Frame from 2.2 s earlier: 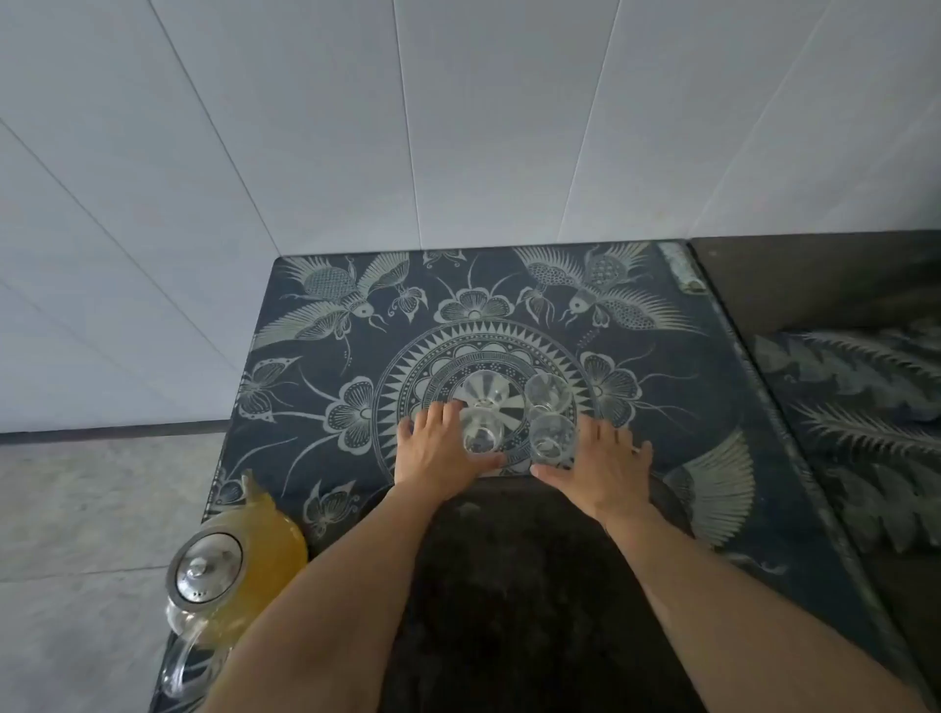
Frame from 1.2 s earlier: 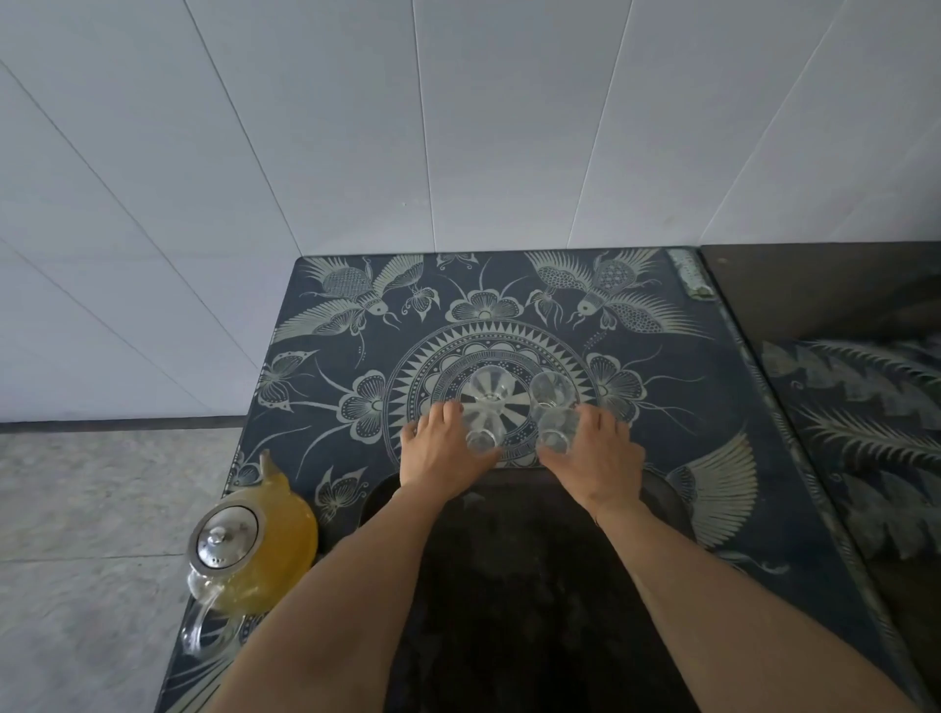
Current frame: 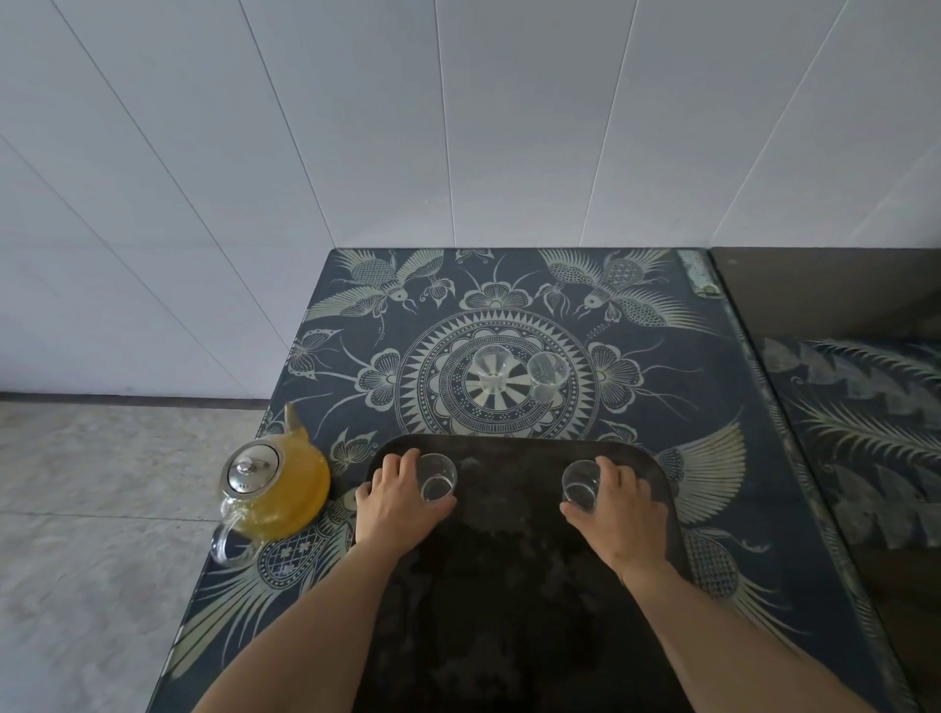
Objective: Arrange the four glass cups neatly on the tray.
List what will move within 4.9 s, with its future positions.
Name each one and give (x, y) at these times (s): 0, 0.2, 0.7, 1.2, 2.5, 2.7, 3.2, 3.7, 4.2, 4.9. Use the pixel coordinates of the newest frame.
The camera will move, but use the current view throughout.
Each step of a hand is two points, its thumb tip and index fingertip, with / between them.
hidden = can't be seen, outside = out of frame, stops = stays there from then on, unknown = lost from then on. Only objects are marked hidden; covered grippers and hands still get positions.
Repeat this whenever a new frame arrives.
small clear cup: (493, 369) (493, 369) (493, 369) (493, 369) (487, 379) (485, 404) (481, 514) (451, 596) (446, 607) (445, 616)
small clear cup: (547, 375) (547, 375) (547, 375) (547, 375) (564, 389) (574, 408) (603, 532) (611, 617) (595, 625) (596, 625)
left hand: (455, 492)/(414, 448) (461, 482)/(415, 437) (484, 414)/(446, 370) (509, 383)/(478, 341) (503, 398)/(475, 356) (502, 421)/(473, 379) (503, 541)/(464, 485) (473, 627)/(432, 567) (469, 638)/(427, 575) (430, 645)/(364, 576)
right hand: (558, 500)/(600, 454) (555, 496)/(604, 446) (556, 422)/(602, 383) (533, 390)/(570, 344) (546, 409)/(583, 376) (556, 431)/(597, 390) (583, 561)/(624, 510) (590, 647)/(623, 589) (580, 657)/(610, 592) (548, 629)/(584, 542)

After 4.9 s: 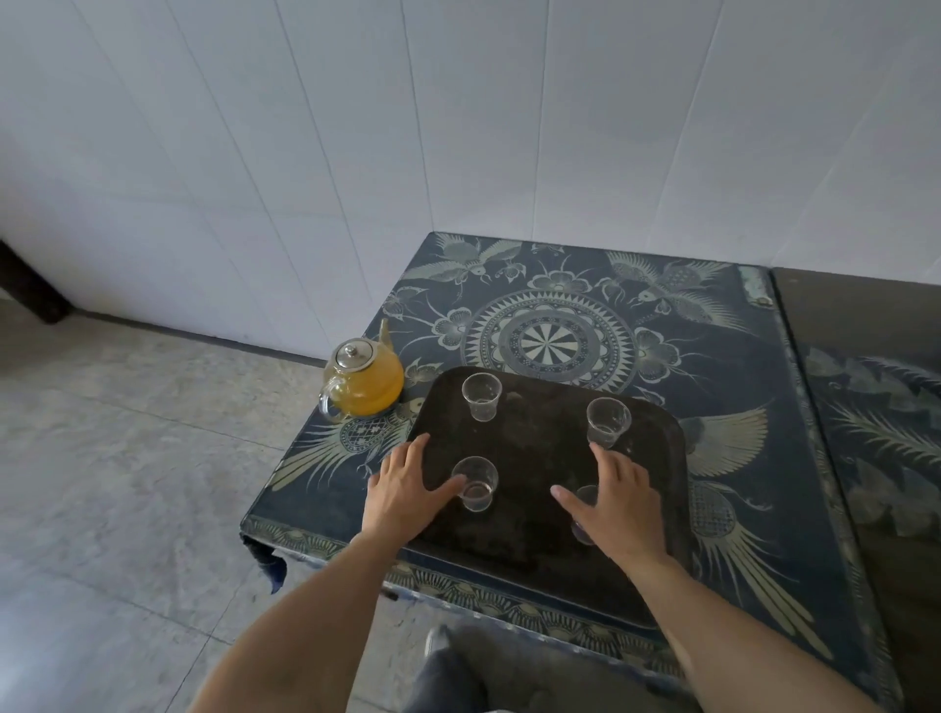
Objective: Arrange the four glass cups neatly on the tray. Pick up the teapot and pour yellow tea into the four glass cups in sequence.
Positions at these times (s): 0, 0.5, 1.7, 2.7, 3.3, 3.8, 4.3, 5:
glass teapot with metal lid: (365, 376) (365, 376) (361, 376) (361, 363) (376, 350) (387, 367) (395, 378) (397, 384)
left hand: (460, 471)/(419, 429) (373, 436)/(338, 408) (341, 394)/(339, 408) (334, 370)/(326, 392) (349, 346)/(326, 362) (360, 355)/(339, 370) (373, 358)/(346, 368) (383, 360)/(363, 375)
right hand: (550, 481)/(591, 439) (467, 430)/(502, 392) (377, 331)/(389, 342) (380, 320)/(389, 333) (386, 314)/(415, 331) (406, 340)/(436, 357) (422, 355)/(445, 376) (428, 357)/(439, 386)

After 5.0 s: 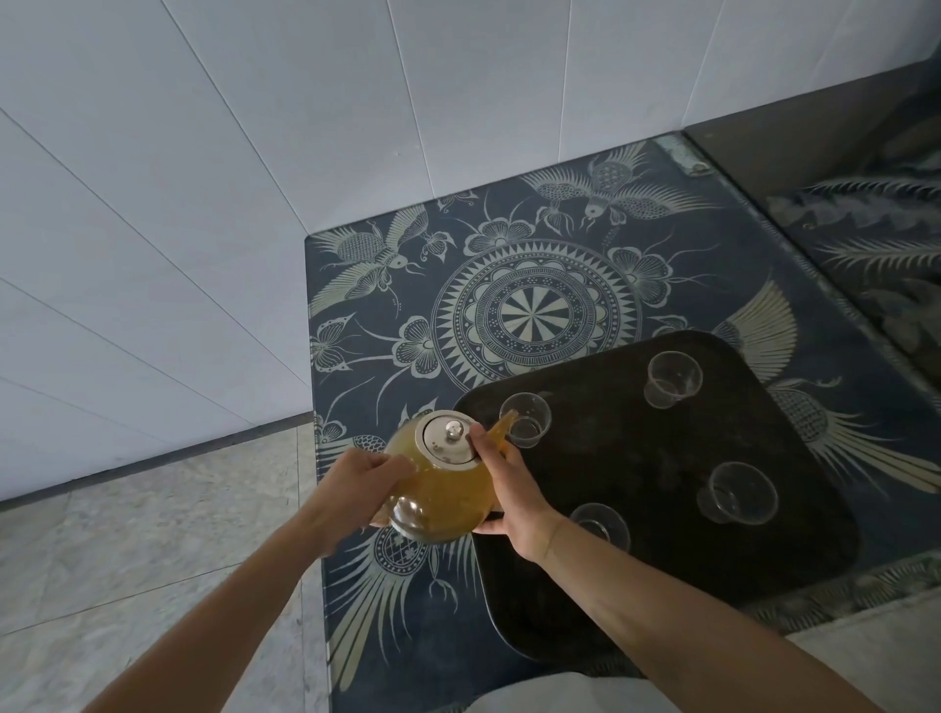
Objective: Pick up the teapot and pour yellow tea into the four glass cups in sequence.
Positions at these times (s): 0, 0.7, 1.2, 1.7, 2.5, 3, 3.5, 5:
glass teapot with metal lid: (438, 476) (430, 483) (425, 483) (414, 486) (403, 492) (403, 494) (402, 494) (440, 480)
left hand: (412, 463)/(402, 501) (406, 464)/(400, 494) (401, 460)/(395, 490) (391, 462)/(384, 490) (383, 465)/(372, 495) (385, 463)/(380, 494) (386, 464)/(381, 494) (416, 465)/(410, 499)
right hand: (469, 429)/(475, 441) (462, 429)/(465, 449) (460, 432)/(459, 452) (451, 434)/(449, 457) (445, 440)/(438, 464) (447, 442)/(437, 465) (445, 442)/(435, 467) (470, 429)/(462, 453)

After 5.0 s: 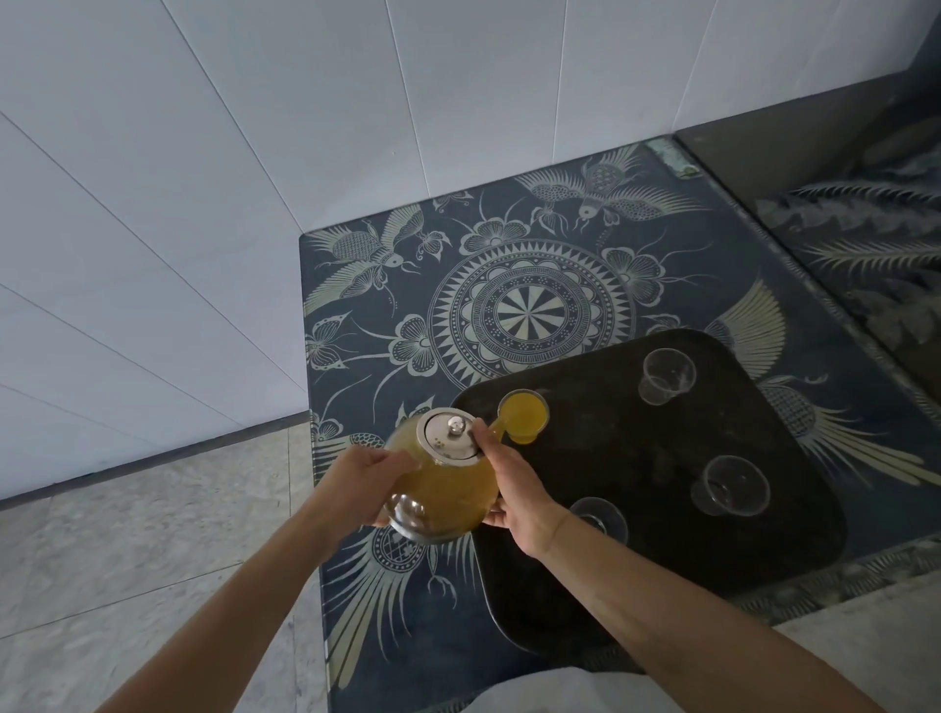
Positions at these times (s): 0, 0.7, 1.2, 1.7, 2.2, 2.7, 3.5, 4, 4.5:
glass teapot with metal lid: (441, 475) (455, 493) (501, 573) (549, 665) (559, 678) (558, 674) (561, 688) (560, 708) outside
left hand: (418, 460)/(412, 494) (416, 500)/(400, 554) (468, 607)/(443, 669) (524, 706)/outside (532, 697)/outside (531, 679)/outside (533, 687)/outside (534, 703)/outside (531, 706)/outside
right hand: (471, 423)/(461, 448) (476, 443)/(498, 429) (523, 518)/(528, 475) (573, 594)/(554, 545) (587, 601)/(564, 567) (585, 594)/(558, 576) (585, 600)/(553, 591) (578, 611)/(549, 604) (574, 608)/(550, 606)

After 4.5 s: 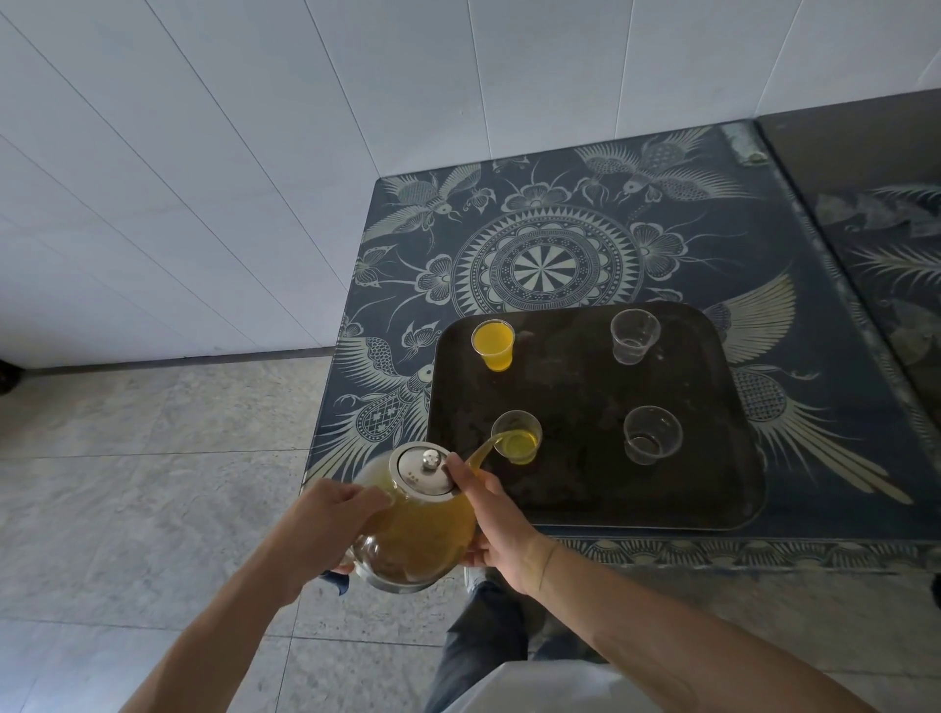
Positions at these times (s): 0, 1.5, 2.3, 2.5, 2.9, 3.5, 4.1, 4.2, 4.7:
glass teapot with metal lid: (413, 517) (413, 511) (414, 517) (415, 517) (419, 514) (425, 502) (425, 491) (438, 489) (523, 497)
left hand: (388, 496)/(363, 536) (389, 487)/(372, 524) (392, 492)/(375, 522) (394, 492)/(378, 520) (397, 490)/(382, 523) (397, 489)/(386, 532) (394, 488)/(367, 530) (403, 488)/(379, 529) (493, 493)/(476, 543)
right hand: (448, 454)/(453, 473) (449, 452)/(450, 475) (452, 455)/(449, 480) (454, 454)/(450, 480) (456, 453)/(453, 475) (453, 447)/(470, 455) (458, 446)/(493, 434) (468, 443)/(504, 433) (563, 448)/(586, 434)

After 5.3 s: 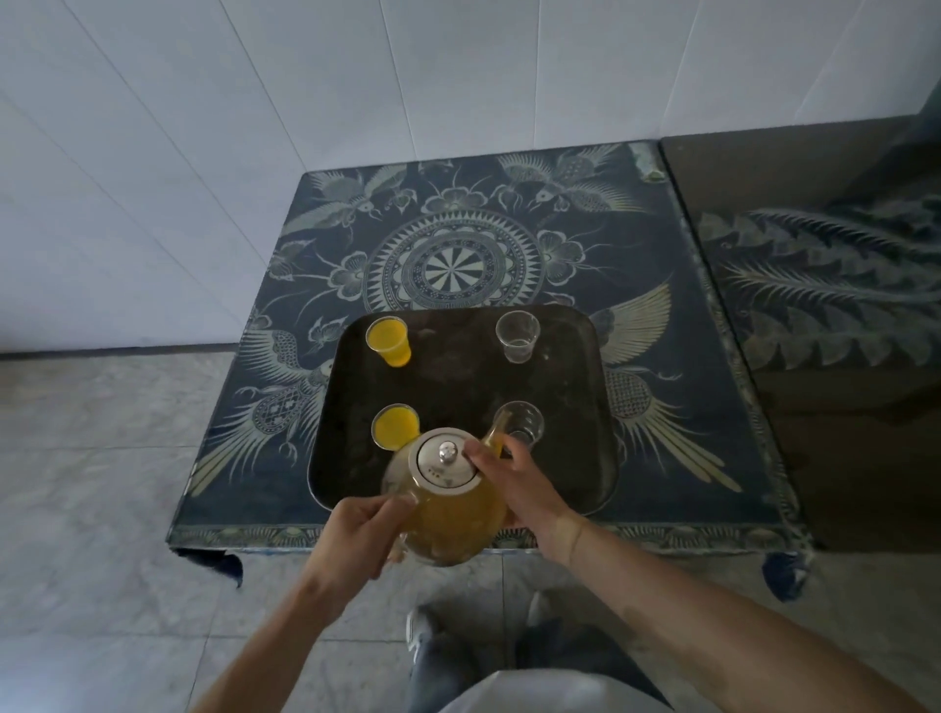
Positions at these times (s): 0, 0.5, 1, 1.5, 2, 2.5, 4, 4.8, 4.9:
glass teapot with metal lid: (445, 495) (445, 499) (444, 494) (441, 491) (433, 493) (431, 492) (423, 506) stops
left hand: (413, 497)/(408, 546) (417, 492)/(416, 541) (420, 478)/(411, 520) (420, 471)/(407, 509) (413, 471)/(399, 505) (415, 466)/(400, 501) (411, 476)/(397, 519) stops
right hand: (465, 438)/(486, 435) (472, 443)/(482, 446) (477, 437)/(478, 451) (472, 438)/(471, 458) (470, 435)/(462, 457) (469, 437)/(459, 459) (466, 446)/(450, 473) stops

